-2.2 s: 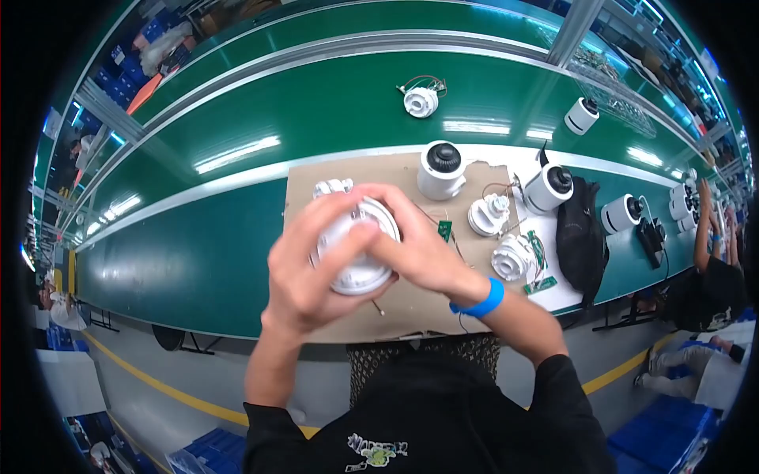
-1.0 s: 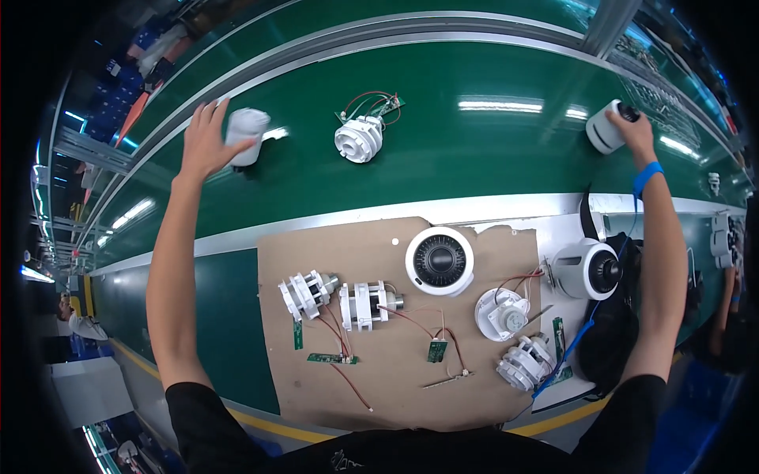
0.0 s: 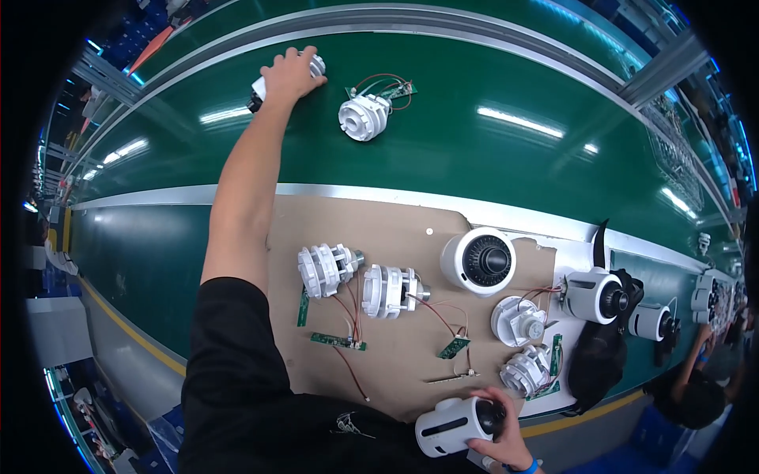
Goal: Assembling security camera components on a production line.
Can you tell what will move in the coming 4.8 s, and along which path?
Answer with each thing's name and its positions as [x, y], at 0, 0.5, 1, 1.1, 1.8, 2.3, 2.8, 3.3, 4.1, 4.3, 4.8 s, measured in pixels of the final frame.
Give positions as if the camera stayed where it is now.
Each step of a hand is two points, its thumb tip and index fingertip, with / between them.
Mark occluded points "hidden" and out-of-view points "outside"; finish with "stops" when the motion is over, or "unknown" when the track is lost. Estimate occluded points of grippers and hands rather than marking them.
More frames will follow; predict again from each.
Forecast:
white cylindrical housing with inner assembly fitted: [288, 78] [206, 144] [245, 318] [238, 314] [210, 305] [228, 300] [253, 363] [266, 367] [272, 367] [271, 367] [286, 378]
white slotted cylindrical housing with black cap: [457, 427] [478, 402] [471, 403] [462, 388] [415, 384] stops
white motor assembly with wires: [364, 116] [364, 116] [364, 116] [364, 116] [304, 111] [331, 302] [344, 384] stops
left hand: [324, 81]/[312, 51] [213, 133]/[175, 115] [273, 327]/[231, 305] [266, 324]/[225, 295] [233, 323]/[204, 280] [251, 322]/[225, 273] [278, 369]/[251, 335] [319, 362]/[249, 321] [291, 352]/[242, 345] [283, 352]/[238, 348] [283, 380]/[261, 387]
right hand: [465, 446]/[490, 387] [500, 410]/[532, 382] [475, 425]/[515, 386] [469, 402]/[506, 367] [281, 127]/[302, 78] [337, 338]/[282, 292] [378, 403]/[340, 365] [298, 387]/[283, 320] [321, 405]/[304, 339] [319, 405]/[290, 345] [310, 424]/[282, 395]

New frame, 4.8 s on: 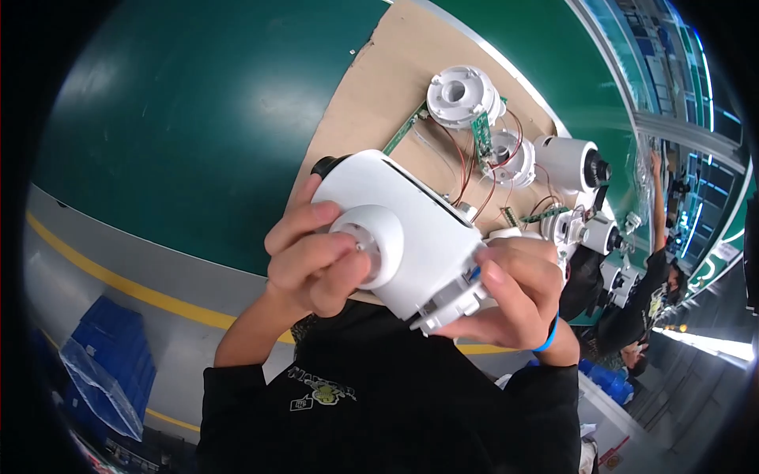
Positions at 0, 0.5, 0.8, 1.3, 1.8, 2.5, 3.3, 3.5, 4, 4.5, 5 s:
white cylindrical housing with inner assembly fitted: [397, 237] [369, 243] [380, 195] [396, 217] [407, 248] [378, 179] outside outside outside outside outside
left hand: [376, 243]/[368, 255] [382, 256]/[311, 188] [408, 269]/[344, 159] [399, 345]/[399, 206] [446, 396]/[435, 281] [511, 371]/[512, 266] outside outside outside outside outside
right hand: [434, 314]/[478, 260] [431, 330]/[478, 229] [464, 246]/[486, 174] [536, 318]/[491, 196] [547, 394]/[514, 296] [445, 354]/[569, 341] [560, 335]/[571, 298] [558, 321]/[563, 291] [552, 320]/[557, 302] [545, 312]/[549, 298] [538, 310]/[544, 297]

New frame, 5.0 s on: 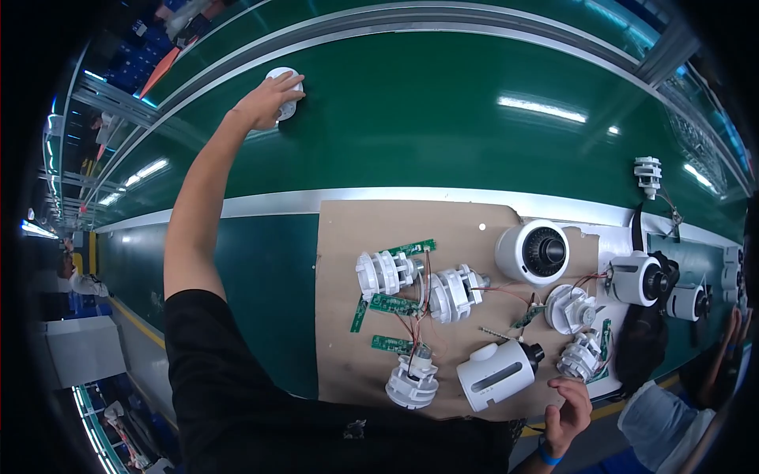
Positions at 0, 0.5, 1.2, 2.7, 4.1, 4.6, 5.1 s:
white cylindrical housing with inner assembly fitted: [282, 94] [279, 97] [212, 115] [212, 115] [212, 115] hidden hidden
white slotted cylindrical housing with black cap: [497, 373] [497, 373] [497, 373] [497, 373] [497, 373] [449, 449] [347, 389]
white motor assembly with wires: [412, 380] [412, 380] [412, 380] [412, 380] [412, 380] [412, 380] [425, 370]
white motor assembly with wires: [648, 175] [648, 175] [627, 164] [212, 280] [209, 325] stops
white motor assembly with wires: [385, 273] [385, 273] [385, 273] [385, 273] [230, 286] [236, 343] [236, 343]
left hand: [272, 113]/[301, 93] [286, 105]/[314, 65] [599, 157]/[620, 135] [225, 279]/[195, 264] [242, 288]/[218, 262] outside/[418, 429] [374, 428]/[311, 368]
right hand: [547, 407]/[560, 389] [542, 413]/[553, 396] [514, 400]/[523, 395] [533, 376]/[534, 371] [519, 380]/[542, 367] [444, 457]/[466, 440] [418, 375]/[444, 320]

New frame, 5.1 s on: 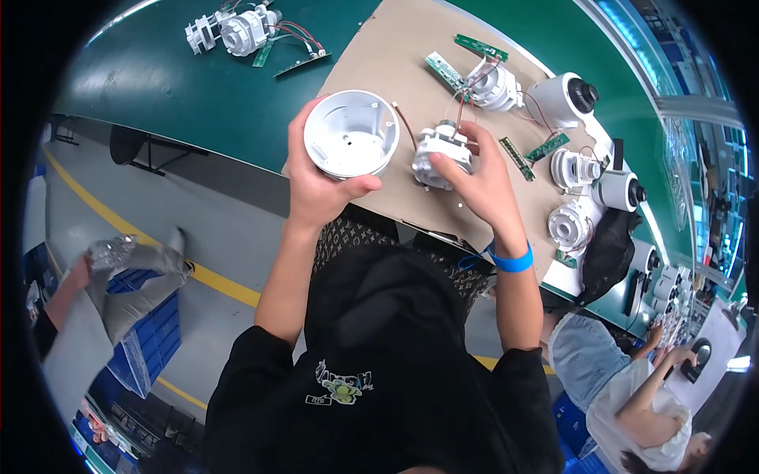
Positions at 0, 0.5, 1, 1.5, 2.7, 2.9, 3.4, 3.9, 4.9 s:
white slotted cylindrical housing with black cap: [351, 136] [365, 138] [361, 139] [348, 149] [368, 196] [322, 176] [366, 183] [389, 188] [397, 197]
white motor assembly with wires: [441, 156] [495, 200] [484, 193] [484, 193] [484, 193] [484, 193] [484, 193] [484, 193] hidden
green LED circuit board: [480, 47] [480, 47] [480, 47] [480, 47] [480, 47] [480, 47] [457, 162] [534, 167] [429, 212]
green circuit board with buttons: [447, 73] [447, 73] [447, 73] [447, 73] [508, 140] [491, 136] [487, 153] [481, 173] [420, 188]
left hand: [383, 186]/[316, 98] [388, 201]/[335, 91] [386, 198]/[334, 95] [369, 193]/[329, 102] [375, 242]/[340, 138] [348, 231]/[289, 133] [374, 230]/[330, 127] [395, 224]/[366, 126] [389, 236]/[373, 125]
right hand: [431, 160]/[466, 124] [531, 205]/[502, 165] [519, 120]/[516, 95] [545, 118]/[531, 98] [501, 170]/[499, 131] [478, 154]/[484, 99] [459, 134]/[458, 133] [534, 170]/[528, 145] [450, 203]/[443, 167]

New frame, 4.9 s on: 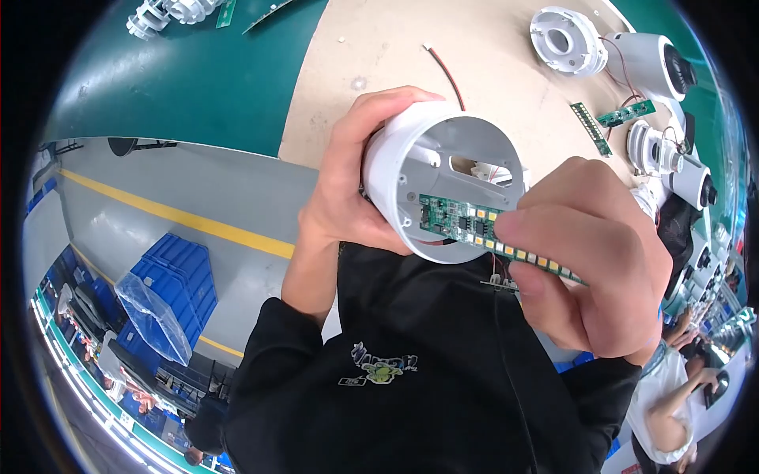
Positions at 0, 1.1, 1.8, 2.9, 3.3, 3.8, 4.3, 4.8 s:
white slotted cylindrical housing with black cap: [442, 181] [450, 185] [450, 184] [436, 163] [424, 158] [441, 164] [454, 166] [462, 177]
green LED circuit board: [492, 233] [499, 227] [493, 217] [390, 185] [410, 181] [414, 198] [438, 185] [455, 189]
green circuit board with buttons: [500, 284] [495, 284] [487, 284] [500, 204] [477, 188] [578, 170] [589, 226] [591, 157]
left hand: [432, 240]/[403, 89] [441, 226]/[439, 100] [446, 231]/[434, 103] [445, 220]/[421, 73] [424, 212]/[454, 142] [427, 216]/[433, 163] [430, 226]/[420, 165] [428, 235]/[441, 170]
right hand: [530, 245]/[537, 210] [530, 248]/[527, 226] [543, 240]/[517, 230] [501, 96]/[475, 21] [478, 205]/[455, 125] [613, 160]/[601, 107] [610, 273]/[636, 207] [642, 146]/[630, 69]

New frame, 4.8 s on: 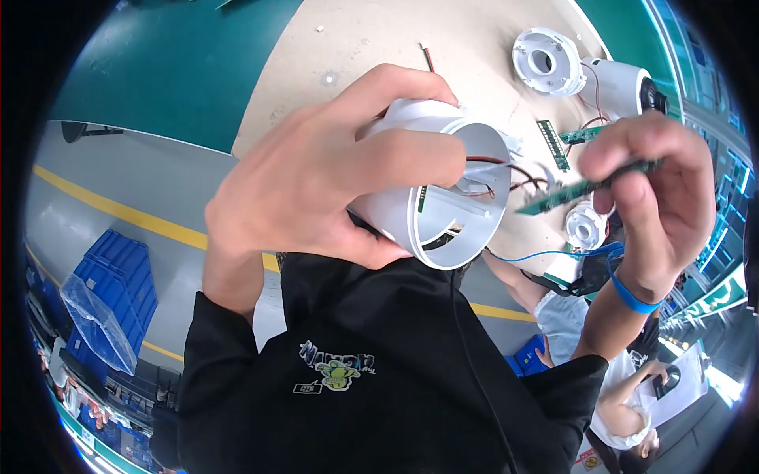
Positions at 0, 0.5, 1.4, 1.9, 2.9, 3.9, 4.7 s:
white slotted cylindrical housing with black cap: [433, 187] [436, 191] [382, 219] [395, 223] [412, 228] [397, 229] [414, 204]
green LED circuit board: [422, 199] [424, 180] [380, 252] [384, 233] hidden hidden hidden
green circuit board with buttons: [581, 190] [583, 238] [528, 250] [537, 256] [522, 237] [511, 227] [463, 216]
left hand: [390, 244]/[416, 181] [395, 251]/[457, 174] [351, 275]/[400, 202] [358, 285]/[406, 193] [384, 286]/[437, 196] [370, 268]/[452, 170] [388, 238]/[440, 193]
right hand: [625, 182]/[627, 113] [621, 291]/[647, 208] [571, 299]/[579, 246] [585, 301]/[579, 235] [567, 267]/[569, 247] [552, 248]/[541, 201] [479, 245]/[532, 130]

